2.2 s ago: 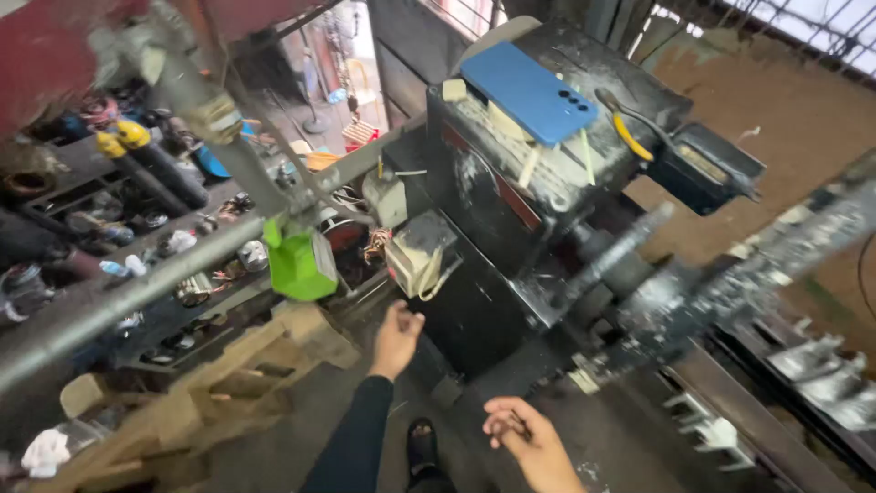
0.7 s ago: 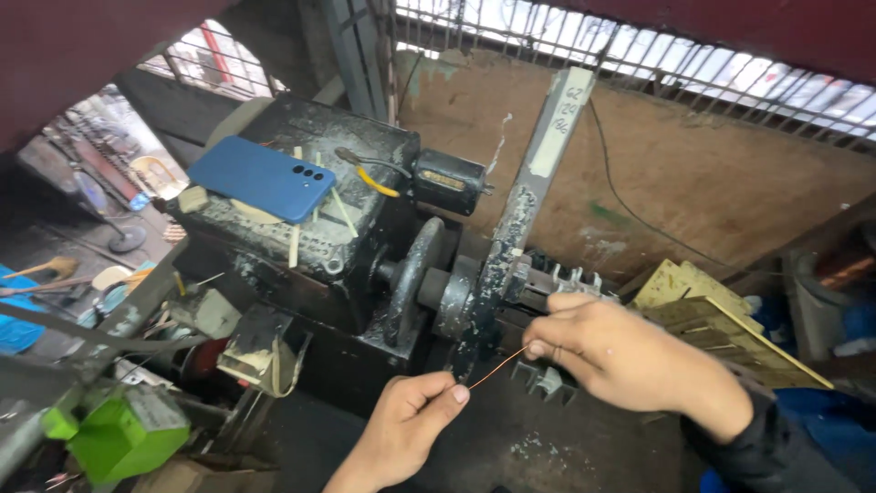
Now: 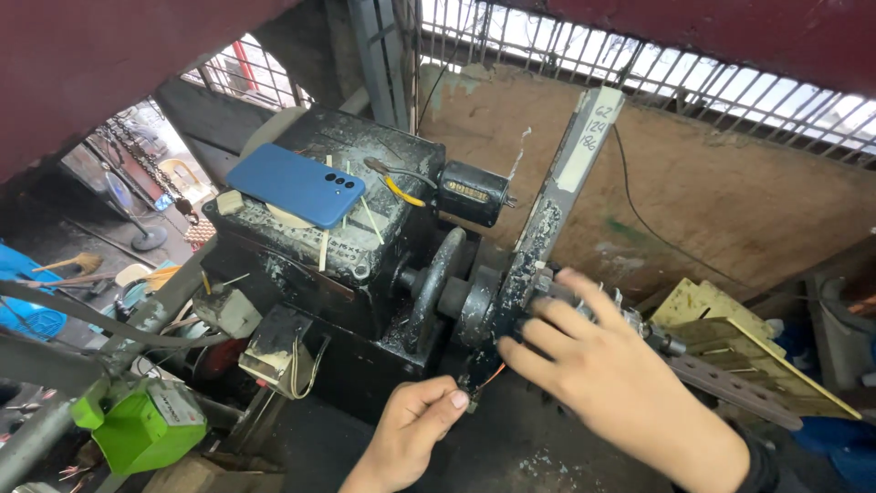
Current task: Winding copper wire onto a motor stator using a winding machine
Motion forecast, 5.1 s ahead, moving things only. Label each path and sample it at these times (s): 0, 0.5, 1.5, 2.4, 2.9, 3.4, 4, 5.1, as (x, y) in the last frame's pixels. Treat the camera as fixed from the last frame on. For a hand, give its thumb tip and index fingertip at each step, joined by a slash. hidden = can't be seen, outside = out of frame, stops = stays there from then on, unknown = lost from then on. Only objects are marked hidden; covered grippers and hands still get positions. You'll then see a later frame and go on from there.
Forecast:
thin copper wire: (493, 375) (503, 326) hidden hidden hidden outside (587, 487) (629, 287)
left hand: (464, 391)/(433, 426) (448, 369)/(433, 405) outside unknown
right hand: (539, 353)/(508, 345) (561, 294)/(550, 291) outside unknown

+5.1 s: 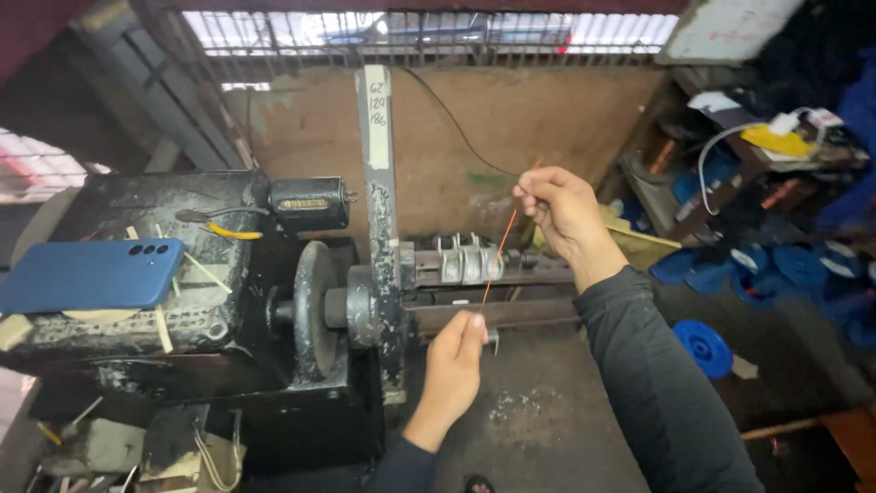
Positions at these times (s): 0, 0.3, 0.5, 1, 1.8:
thin copper wire: (501, 246) (484, 279) (484, 268) stops
left hand: (476, 319)/(480, 345) (480, 319)/(477, 285) (485, 315)/(487, 280) (484, 314)/(489, 273) (491, 317)/(488, 268)
right hand: (521, 183)/(528, 181) (528, 180)/(534, 177) (529, 182)/(536, 181) (546, 176)/(551, 177) (556, 276)/(545, 271)

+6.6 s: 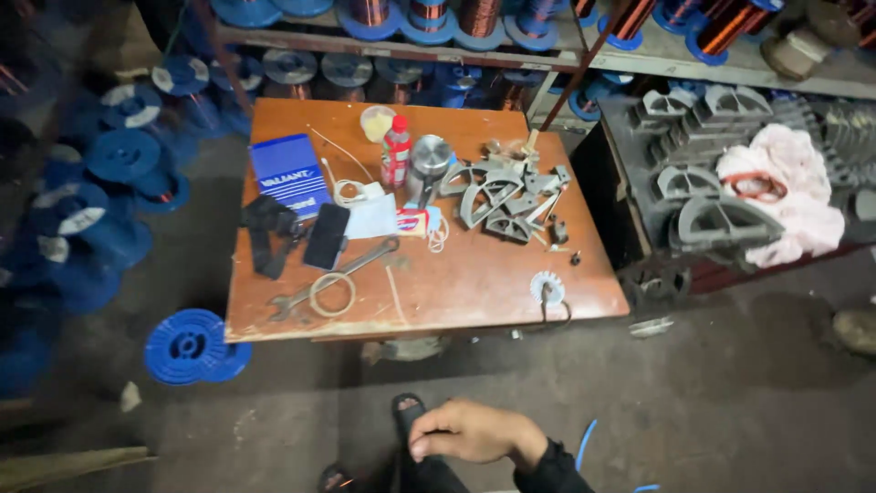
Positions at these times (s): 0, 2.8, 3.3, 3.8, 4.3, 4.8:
white insulating sleeve: (339, 153) (289, 145) outside outside hidden hidden
right hand: (416, 450)/(419, 457) (313, 178)/(310, 178) (250, 469)/(238, 480) outside outside unknown

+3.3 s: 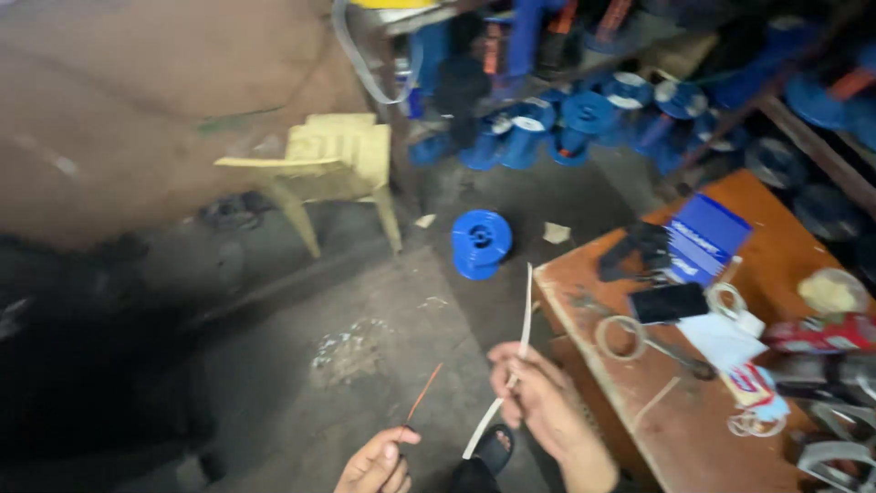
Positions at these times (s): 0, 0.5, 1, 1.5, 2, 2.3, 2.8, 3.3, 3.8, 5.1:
thin copper wire: (422, 397) (117, 482) outside outside outside outside outside outside outside outside
white insulating sleeve: (517, 370) outside outside outside outside outside outside outside outside outside
right hand: (510, 364)/(497, 357) outside outside outside outside outside outside outside outside outside

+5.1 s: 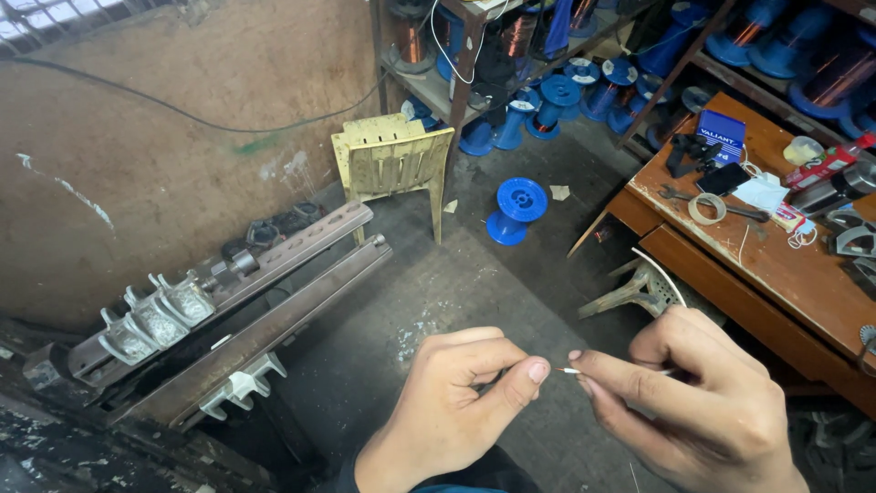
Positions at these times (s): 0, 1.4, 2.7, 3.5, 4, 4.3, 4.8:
thin copper wire: (556, 370) (560, 373) (606, 471) hidden hidden (532, 366) (528, 365)
white insulating sleeve: (673, 296) (584, 374) (584, 410) (603, 350) (540, 375) (561, 364) (561, 359)
left hand: (543, 364)/(534, 394) (547, 369)/(538, 399) (591, 463)/(570, 471) (564, 417)/(530, 444) (532, 364)/(514, 392) (507, 361)/(499, 385) (507, 363)/(514, 388)
right hand: (589, 381)/(578, 358) (591, 390)/(581, 355) (633, 492)/(601, 463) (571, 431)/(570, 402) (556, 389)/(550, 372) (575, 376)/(564, 359) (575, 366)/(564, 354)

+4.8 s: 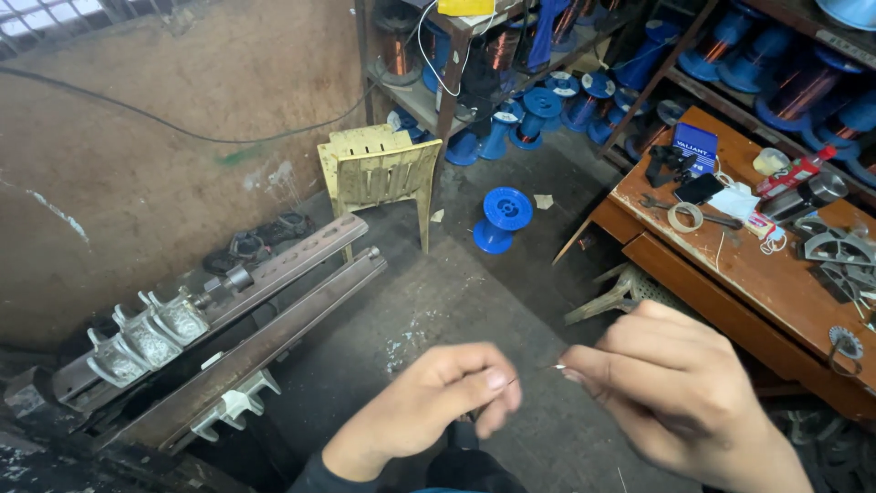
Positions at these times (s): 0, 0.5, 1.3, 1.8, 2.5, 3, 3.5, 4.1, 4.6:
thin copper wire: (528, 374) (523, 360) (475, 357) (488, 332) hidden hidden hidden (501, 300) hidden
white insulating sleeve: (561, 367) (598, 334) (647, 290) (649, 265) (596, 273) (582, 276) (579, 273) (626, 210) (578, 298)
left hand: (506, 372)/(514, 397) (516, 348)/(521, 377) (461, 361)/(460, 389) (467, 347)/(463, 377) (472, 331)/(474, 362) (474, 334)/(481, 357) (462, 342)/(473, 363) (518, 343)/(534, 366) (466, 363)/(468, 374)
right hand: (575, 374)/(564, 363) (548, 360)/(537, 359) (500, 353)/(508, 350) (519, 318)/(530, 319) (489, 339)/(502, 343) (492, 338)/(511, 345) (492, 335)/(501, 341) (511, 255)/(534, 266) (479, 364)/(488, 366)

